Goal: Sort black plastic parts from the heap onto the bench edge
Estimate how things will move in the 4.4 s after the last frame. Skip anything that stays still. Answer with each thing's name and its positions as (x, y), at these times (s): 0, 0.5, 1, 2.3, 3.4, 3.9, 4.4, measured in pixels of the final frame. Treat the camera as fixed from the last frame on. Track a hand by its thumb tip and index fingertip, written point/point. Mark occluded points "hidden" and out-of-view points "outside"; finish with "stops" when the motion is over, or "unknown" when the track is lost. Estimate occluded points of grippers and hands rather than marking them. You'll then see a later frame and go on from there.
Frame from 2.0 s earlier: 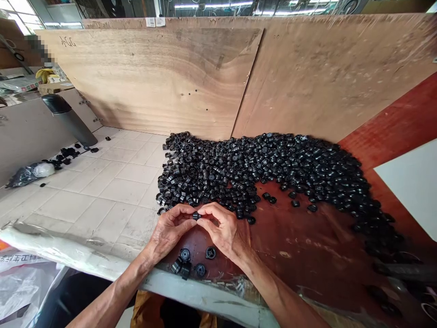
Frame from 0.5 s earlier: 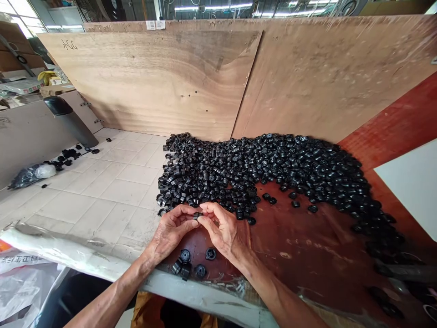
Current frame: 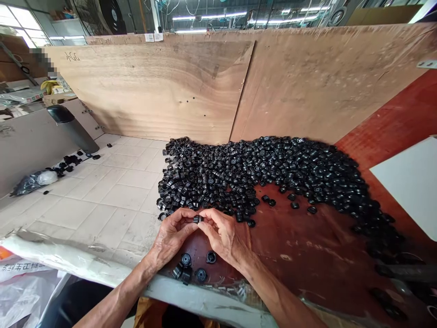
black plastic wheel part: (197, 219) (197, 220) (197, 219) (195, 219) (187, 247) stops
left hand: (199, 224)/(197, 218) (198, 224)/(196, 218) (199, 223)/(196, 217) (196, 223)/(195, 218) (171, 224)/(162, 225) (192, 223)/(193, 218) (191, 227)/(197, 222)
right hand: (203, 221)/(199, 221) (202, 223)/(198, 222) (204, 222)/(198, 217) (202, 224)/(198, 223) (214, 224)/(216, 226) (210, 222)/(210, 222) (207, 226)/(206, 228)

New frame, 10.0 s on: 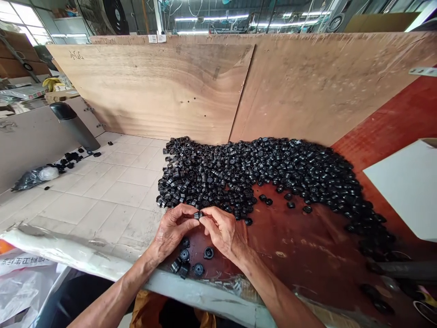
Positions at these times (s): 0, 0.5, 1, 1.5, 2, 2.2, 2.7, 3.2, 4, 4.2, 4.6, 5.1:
black plastic wheel part: (198, 215) (198, 215) (198, 216) (197, 214) (199, 218) (199, 212) (196, 213) (201, 214) (199, 223) (199, 222) (201, 248) (201, 248)
left hand: (199, 221)/(198, 217) (199, 221)/(198, 217) (198, 221)/(198, 217) (198, 219)/(196, 214) (199, 223)/(201, 220) (200, 219)/(200, 216) (199, 218)/(198, 215) (198, 220)/(199, 215) (198, 226)/(198, 225) (197, 225)/(198, 225) (197, 227)/(198, 228) (191, 216)/(194, 214)

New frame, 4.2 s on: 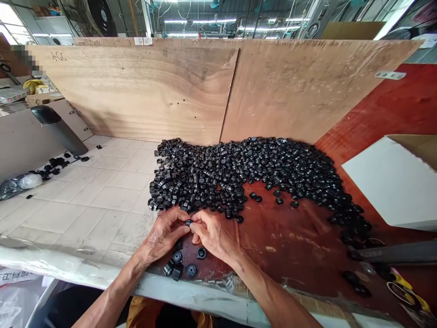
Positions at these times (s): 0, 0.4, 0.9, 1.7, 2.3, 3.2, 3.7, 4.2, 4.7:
black plastic wheel part: (188, 222) (190, 249) stops
left hand: (189, 226)/(190, 226) (189, 228)/(190, 229) (183, 218)/(186, 215) (188, 221)/(186, 213) (190, 222)/(190, 217) (187, 221)/(185, 216) (186, 218)/(184, 214) (187, 220)/(187, 215) (189, 220)/(188, 213)
right hand: (194, 225)/(192, 226) (194, 219)/(197, 225) (199, 219)/(196, 221) (196, 218)/(187, 215) (193, 216)/(191, 214) (191, 220)/(195, 232) (213, 222)/(211, 218) (204, 219)/(200, 218) (201, 223)/(195, 224)

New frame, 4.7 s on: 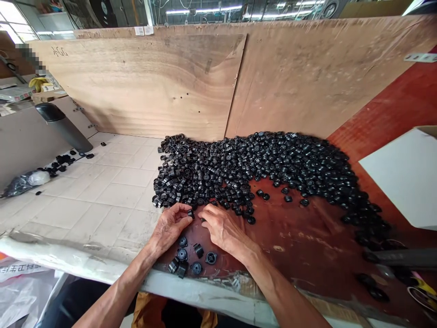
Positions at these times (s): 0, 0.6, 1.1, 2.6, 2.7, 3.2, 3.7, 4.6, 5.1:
black plastic wheel part: (190, 214) (190, 214) (193, 216) (192, 215) (192, 217) (189, 247) stops
right hand: (205, 220)/(199, 221) (200, 217)/(196, 214) (201, 212)/(198, 216) (199, 218)/(196, 217) (198, 220)/(197, 220) (207, 214)/(203, 206) (205, 215)/(203, 213) (199, 217)/(193, 212) (199, 217)/(194, 211)

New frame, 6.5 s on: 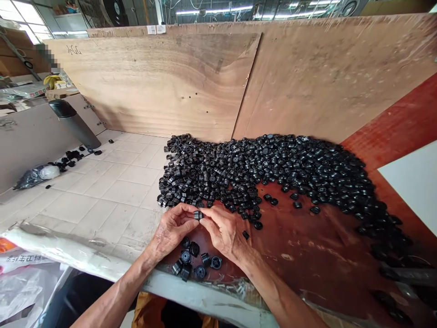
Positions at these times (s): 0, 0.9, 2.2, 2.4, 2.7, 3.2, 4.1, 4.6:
black plastic wheel part: (198, 215) (197, 222) (193, 245) stops
left hand: (199, 221)/(197, 214) (199, 230)/(200, 225) (197, 217)/(193, 209) (197, 219)/(194, 210) (198, 220)/(197, 212) (197, 220)/(197, 214) (201, 220)/(199, 213) (199, 219)/(201, 213)
right hand: (205, 216)/(198, 217) (201, 223)/(203, 228) (205, 216)/(202, 209) (207, 216)/(197, 211) (205, 218)/(202, 212) (206, 216)/(200, 214) (206, 218)/(201, 214) (205, 214)/(202, 208)

